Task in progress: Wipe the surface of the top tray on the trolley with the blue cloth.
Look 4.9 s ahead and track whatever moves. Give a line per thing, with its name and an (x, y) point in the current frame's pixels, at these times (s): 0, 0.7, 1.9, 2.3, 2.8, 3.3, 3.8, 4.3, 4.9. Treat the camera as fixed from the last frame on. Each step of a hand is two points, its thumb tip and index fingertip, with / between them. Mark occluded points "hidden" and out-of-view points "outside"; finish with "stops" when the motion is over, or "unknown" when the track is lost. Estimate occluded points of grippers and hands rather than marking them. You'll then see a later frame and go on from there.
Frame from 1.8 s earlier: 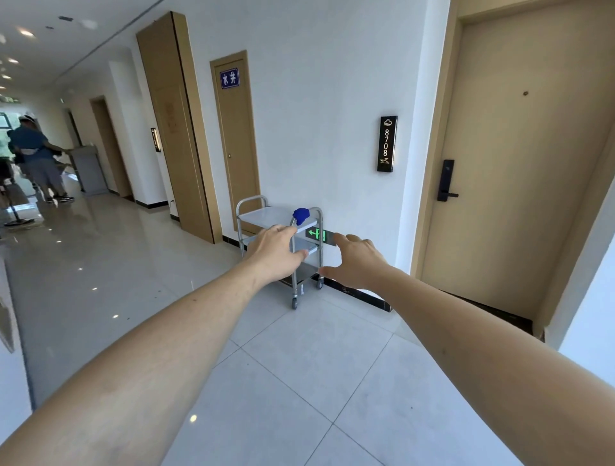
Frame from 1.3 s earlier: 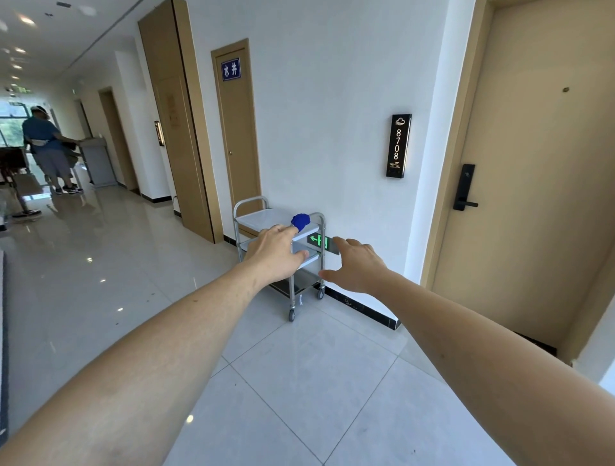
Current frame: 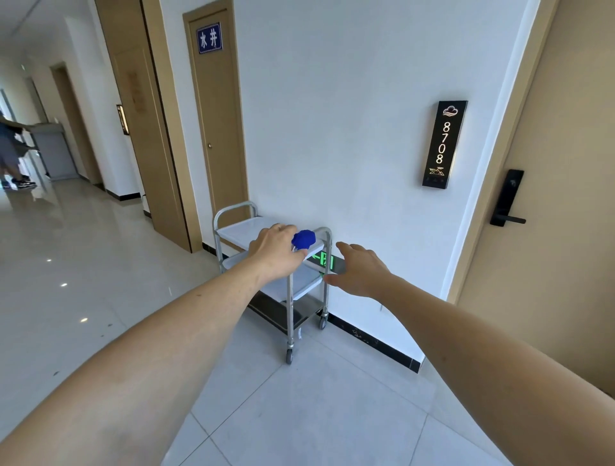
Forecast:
blue cloth: (304, 239) (304, 239) (304, 239) (304, 239) (301, 238) (300, 241) (286, 229) (277, 243) (281, 251)
left hand: (306, 250)/(295, 230) (330, 204)/(320, 189) (294, 206)/(289, 200) (297, 214)/(292, 210) (294, 224)/(288, 221) (290, 225)/(288, 222) (275, 219)/(276, 217) (272, 225)/(272, 223) (276, 238)/(278, 237)
right hand: (324, 275)/(339, 243) (337, 221)/(342, 201) (300, 218)/(306, 212) (301, 228)/(304, 223) (295, 236)/(302, 231) (297, 237)/(302, 234) (283, 222)/(289, 219) (275, 239)/(279, 237) (269, 249)/(277, 245)

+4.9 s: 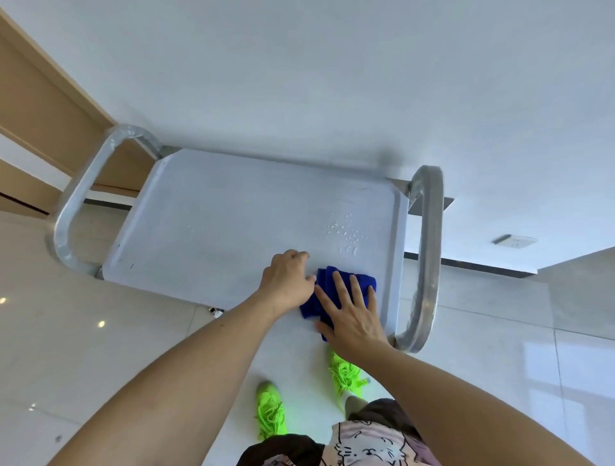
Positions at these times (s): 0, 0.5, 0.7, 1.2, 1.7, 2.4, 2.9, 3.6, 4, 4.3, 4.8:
blue cloth: (340, 296) (345, 291) (347, 277) (359, 214) (367, 186) (354, 268) (309, 294) (294, 224) (289, 182) (288, 191) (287, 246)
left hand: (312, 272)/(305, 252) (302, 275)/(307, 258) (302, 278)/(306, 255) (331, 263)/(310, 262) (326, 267)/(307, 268) (311, 285)/(310, 254) (270, 275)/(278, 274) (255, 255)/(251, 244) (255, 259)/(250, 245) (252, 262)/(250, 244) (248, 264)/(253, 240)
right hand: (316, 318)/(320, 283) (318, 301)/(325, 274) (322, 285)/(331, 260) (336, 219)/(348, 200) (347, 192)/(359, 174) (328, 271)/(343, 251) (277, 300)/(291, 277) (270, 231)/(278, 211) (270, 188)/(279, 171) (269, 198)/(279, 180) (263, 251)/(274, 232)

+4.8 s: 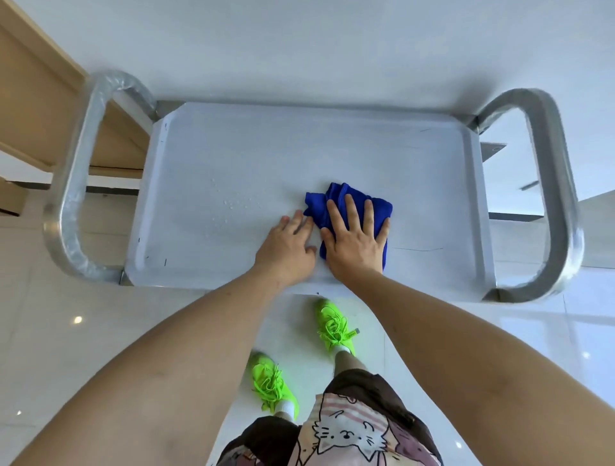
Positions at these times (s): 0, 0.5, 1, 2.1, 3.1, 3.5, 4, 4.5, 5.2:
blue cloth: (351, 216) (325, 260) (270, 260) (240, 127) (181, 260) (180, 192) (186, 133) (223, 137) (346, 135)
left hand: (311, 244)/(307, 214) (281, 244)/(280, 223) (221, 246)/(214, 220) (198, 199)/(195, 188) (144, 233)/(144, 210) (125, 184)/(120, 169) (195, 198)/(166, 173) (215, 208)/(202, 174) (341, 197)/(327, 172)
right hand: (326, 227)/(334, 201) (299, 268)/(307, 240) (244, 275)/(248, 245) (219, 138)/(226, 117) (144, 276)/(151, 242) (151, 209)/(150, 182) (165, 141)/(170, 121) (203, 144)/(211, 123) (328, 143)/(334, 121)

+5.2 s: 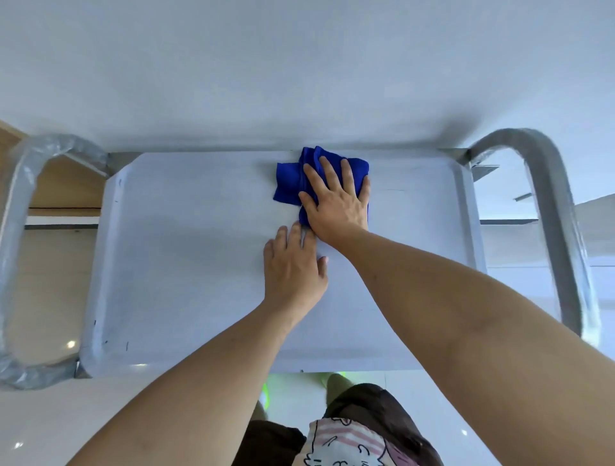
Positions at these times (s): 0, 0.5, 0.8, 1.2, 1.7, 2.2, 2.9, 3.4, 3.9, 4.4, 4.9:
blue cloth: (325, 180) (425, 189) (438, 216) (362, 245) (205, 257) (137, 293) (289, 279) (420, 264) (454, 316) (312, 346) (135, 357)
left hand: (324, 255)/(307, 225) (357, 259)/(318, 226) (355, 263)/(318, 229) (296, 273)/(284, 239) (157, 323)/(145, 292) (96, 360)/(97, 328) (265, 320)/(262, 290) (389, 312)/(386, 291) (380, 338)/(374, 298) (215, 387)/(208, 345) (65, 451)/(63, 421)
right hand: (305, 191)/(311, 164) (403, 195)/(415, 172) (415, 217)/(431, 195) (335, 247)/(352, 220) (176, 271)/(185, 238) (114, 310)/(112, 278) (271, 301)/(272, 268) (406, 275)/(409, 245) (435, 322)/(449, 293) (283, 358)/(300, 323) (120, 390)/(112, 344)

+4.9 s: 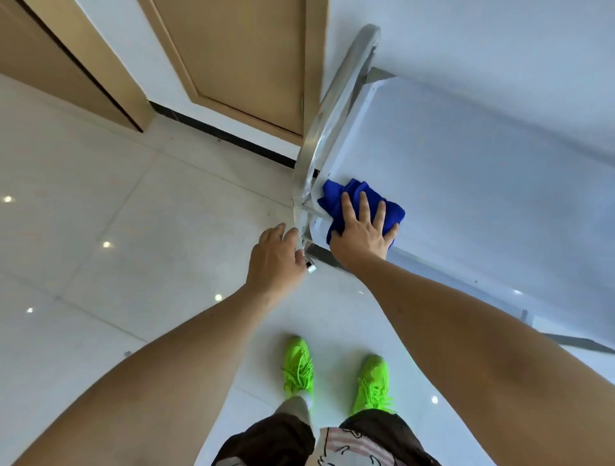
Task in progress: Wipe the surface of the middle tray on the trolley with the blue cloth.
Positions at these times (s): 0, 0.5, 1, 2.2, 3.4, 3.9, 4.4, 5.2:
blue cloth: (361, 208) (346, 267) (356, 267) (358, 199) (371, 212) (388, 250) (416, 225) (423, 190)
left hand: (298, 248)/(294, 230) (316, 288)/(309, 265) (334, 280)/(334, 267) (340, 211)/(339, 201) (345, 211)/(342, 203) (369, 218)/(367, 211) (397, 216)/(392, 210) (407, 223)/(394, 214)
right hand: (336, 229)/(347, 193) (357, 281)/(347, 261) (357, 279)/(356, 259) (344, 197)/(352, 181) (356, 208)/(367, 195) (374, 244)/(387, 230) (404, 220)/(415, 208) (412, 186)/(422, 178)

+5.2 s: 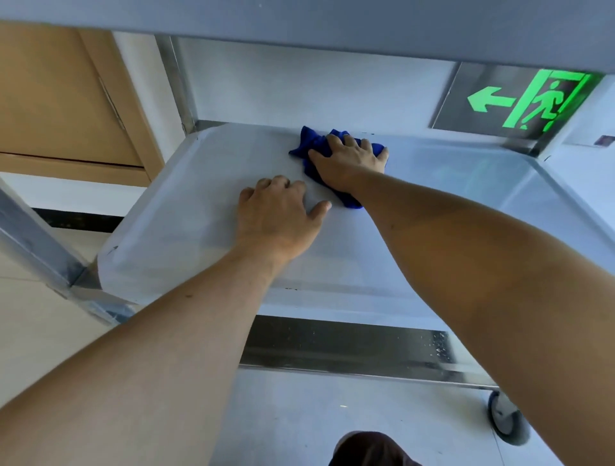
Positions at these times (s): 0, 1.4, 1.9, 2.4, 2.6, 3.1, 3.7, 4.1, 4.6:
blue cloth: (334, 160) (462, 238) (432, 172) (438, 171) (451, 196) (524, 273) (573, 256) (548, 217) (517, 176)
left hand: (324, 198)/(297, 199) (408, 215)/(408, 198) (414, 214)/(406, 198) (417, 212)/(406, 209) (418, 212)/(406, 205) (425, 215)/(403, 207) (515, 236)/(490, 233) (521, 237)/(493, 231) (520, 237)/(497, 233)
right hand: (313, 151)/(327, 147) (440, 223)/(444, 204) (420, 163)/(427, 158) (422, 164)/(432, 164) (436, 189)/(443, 185) (510, 262)/(512, 243) (548, 238)/(551, 228) (529, 204)/(536, 203) (503, 166)/(509, 169)

